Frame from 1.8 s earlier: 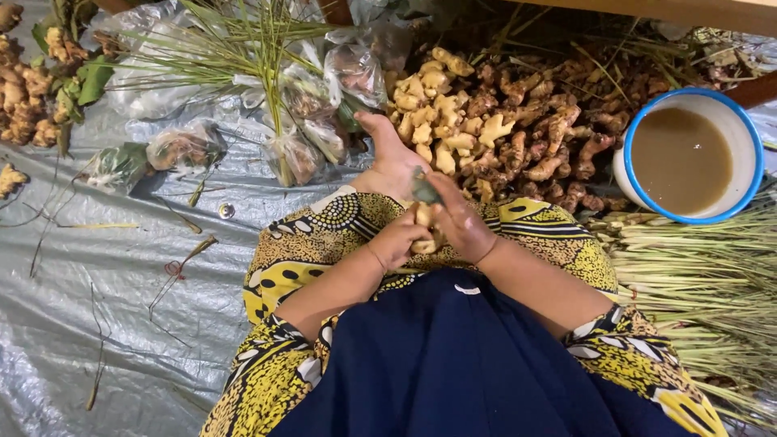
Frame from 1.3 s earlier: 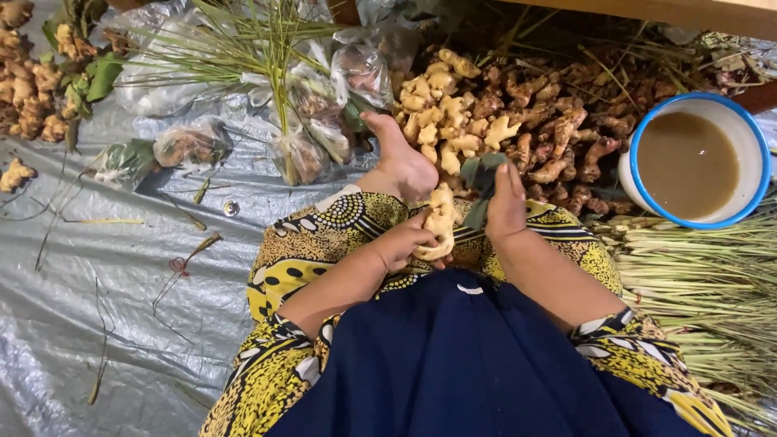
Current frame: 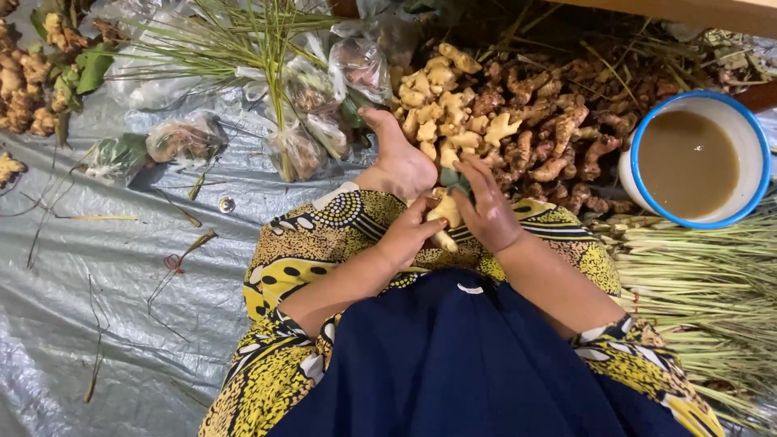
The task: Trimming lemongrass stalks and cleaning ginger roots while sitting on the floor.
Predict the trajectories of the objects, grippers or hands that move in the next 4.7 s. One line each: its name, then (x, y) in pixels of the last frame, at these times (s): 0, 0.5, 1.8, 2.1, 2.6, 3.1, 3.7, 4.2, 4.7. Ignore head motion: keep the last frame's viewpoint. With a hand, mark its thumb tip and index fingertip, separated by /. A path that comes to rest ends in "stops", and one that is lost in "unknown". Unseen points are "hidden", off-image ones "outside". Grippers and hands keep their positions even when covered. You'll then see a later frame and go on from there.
large knobby ginger root: (444, 215) (450, 210) (431, 214) (434, 211) (432, 211) (435, 208) (435, 223) (424, 214) (433, 189)
dark green scouring pad: (453, 180) (502, 184) (446, 199) (453, 197) (454, 196) (460, 195) (440, 197) (438, 182) (491, 175)
left hand: (447, 216)/(443, 205) (443, 215)/(442, 201) (441, 216)/(439, 198) (439, 212)/(438, 195) (441, 215)/(436, 200) (433, 209)/(428, 195) (432, 214)/(431, 204) (423, 207)/(421, 193) (427, 203)/(422, 188)
right hand: (455, 189)/(455, 161) (504, 146)/(522, 138) (444, 205)/(435, 187) (452, 194)/(445, 192) (453, 196)/(448, 193) (452, 192)/(456, 192) (451, 195)/(439, 181) (432, 207)/(419, 191) (513, 167)/(515, 137)

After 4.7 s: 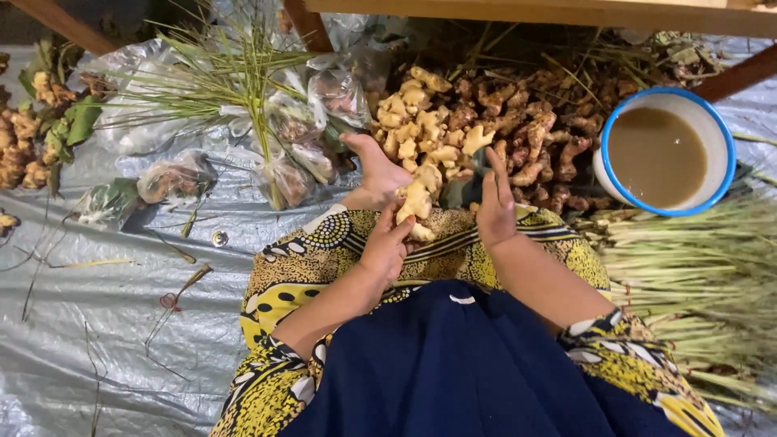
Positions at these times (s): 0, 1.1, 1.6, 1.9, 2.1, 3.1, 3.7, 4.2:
large knobby ginger root: (418, 202) (421, 204) (419, 206) (416, 206) (413, 206) (418, 204) (393, 199) (397, 204)
dark green scouring pad: (470, 182) (456, 189) (444, 198) (463, 188) (456, 201) (444, 220) (439, 195) (414, 244)
left hand: (413, 215)/(408, 201) (411, 216)/(411, 201) (405, 207)/(421, 208) (412, 214)/(401, 205) (407, 213)/(403, 204) (420, 216)/(411, 203) (405, 209)/(385, 196) (399, 212)/(386, 196)
right hand: (489, 172)/(488, 144) (454, 184)/(457, 178) (431, 209)/(435, 187) (455, 179)/(471, 168) (450, 174)/(465, 177) (434, 207)/(434, 206) (460, 180)/(440, 166) (415, 225)/(414, 199)

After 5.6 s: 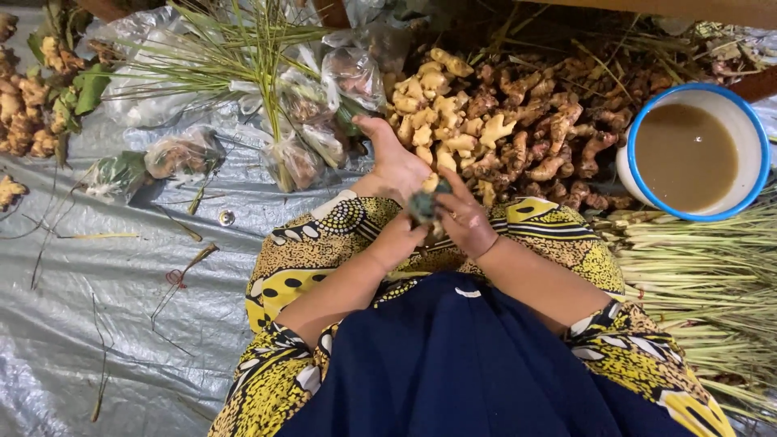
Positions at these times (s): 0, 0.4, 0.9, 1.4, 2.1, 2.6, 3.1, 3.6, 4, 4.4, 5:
large knobby ginger root: (431, 200) (442, 215) (442, 225) (454, 214) (443, 208) (438, 207) (429, 203) stops
dark green scouring pad: (422, 205) (470, 169) (445, 187) (479, 165) (493, 159) (465, 170) (458, 177) (495, 158) (462, 178) (481, 166) (494, 158)
left hand: (425, 220)/(420, 203) (433, 230)/(435, 209) (448, 215)/(438, 206) (437, 225)/(442, 207) (426, 217)/(424, 191) (432, 216)/(431, 191) (421, 213)/(421, 189) (424, 215)/(424, 191) (425, 213)/(424, 188) (419, 211)/(417, 186) (420, 209)/(417, 187)
right hand: (437, 206)/(428, 196) (471, 173)/(466, 165) (453, 190)/(453, 181) (487, 191)/(479, 172) (493, 164)/(485, 152) (471, 177)/(467, 164) (453, 182)/(467, 164) (492, 165)/(488, 153) (466, 181)/(465, 173) (472, 167)/(467, 159) (482, 166)/(481, 158)

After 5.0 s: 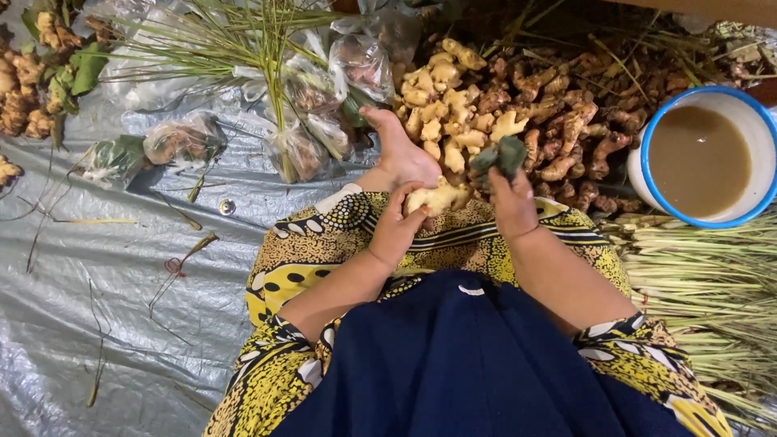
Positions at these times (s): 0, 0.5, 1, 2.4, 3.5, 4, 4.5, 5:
large knobby ginger root: (436, 198) (434, 211) (430, 209) (417, 174) outside outside hidden hidden
dark green scouring pad: (500, 158) (452, 195) (451, 191) (425, 211) outside outside (523, 123) (496, 139)
left hand: (424, 208)/(421, 185) (425, 211)/(429, 189) (425, 212)/(424, 191) (413, 199)/(413, 192) (401, 183)/(405, 166) (404, 177)/(407, 164) (398, 178)/(400, 167) (402, 181)/(406, 171)
right hand: (488, 165)/(486, 157) (459, 200)/(452, 175) (455, 195)/(455, 176) (419, 219)/(415, 194) outside outside (516, 134)/(521, 126) (469, 159)/(477, 140)

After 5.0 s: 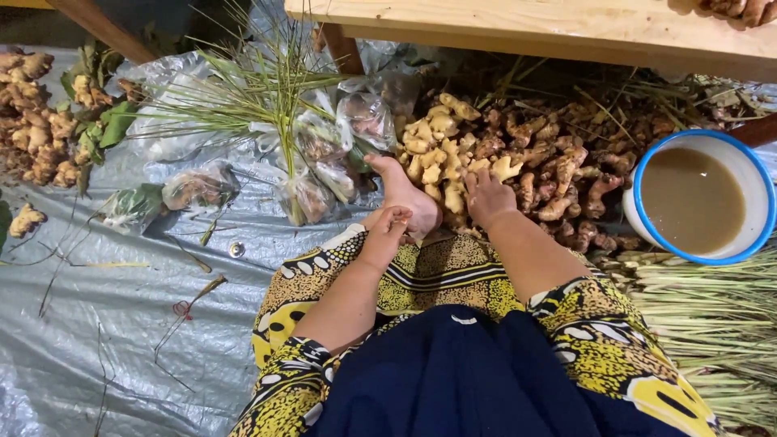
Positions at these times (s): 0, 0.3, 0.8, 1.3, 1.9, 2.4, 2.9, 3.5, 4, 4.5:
dark green scouring pad: (494, 180) (478, 189) (455, 213) (434, 234) (431, 233) (419, 241) (448, 215) (438, 224) (449, 222) (463, 217)
small pale ginger root: (474, 171) (466, 189) (417, 220) (437, 259) (440, 260) (431, 257) (439, 249) (433, 247) (433, 242) (410, 233)
left hand: (405, 219)/(409, 211) (409, 223)/(413, 214) (426, 231)/(423, 222) (437, 277)/(437, 249) (442, 275)/(445, 261) (433, 248)/(441, 245) (432, 249)/(439, 241) (440, 251)/(434, 238) (437, 245)/(434, 231) (413, 234)/(410, 224)
right hand: (469, 198)/(476, 181) (471, 196)/(482, 183) (450, 216)/(448, 209) (440, 241)/(429, 227) (438, 237)/(437, 236) (432, 244)/(430, 223) (458, 225)/(452, 214) (448, 229)/(442, 219) (451, 225)/(448, 212) (457, 210)/(468, 238)

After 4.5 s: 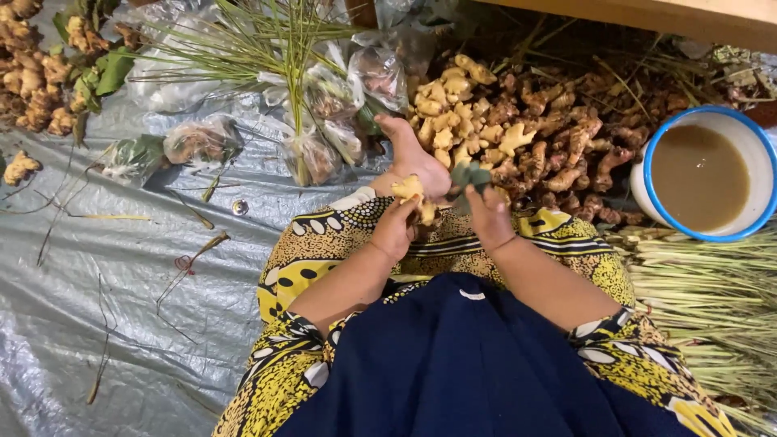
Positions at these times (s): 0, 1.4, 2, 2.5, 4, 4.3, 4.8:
dark green scouring pad: (470, 182) (460, 181) (501, 167) (473, 174) (449, 203) (506, 169) (473, 184)
small pale ginger root: (414, 198) (443, 209) (444, 195) (454, 212) (439, 216) (458, 215) (454, 215)
left hand: (417, 199)/(414, 190) (436, 197)/(445, 200) (435, 209)/(434, 201) (447, 223)/(447, 212) (443, 221)/(439, 209) (447, 216)/(446, 208) (449, 218)/(446, 207)
right hand: (464, 175)/(474, 204) (453, 188)/(457, 178) (512, 160)/(515, 157) (470, 172)/(468, 187) (448, 211)/(440, 186) (505, 170)/(497, 183) (455, 187)/(469, 208)

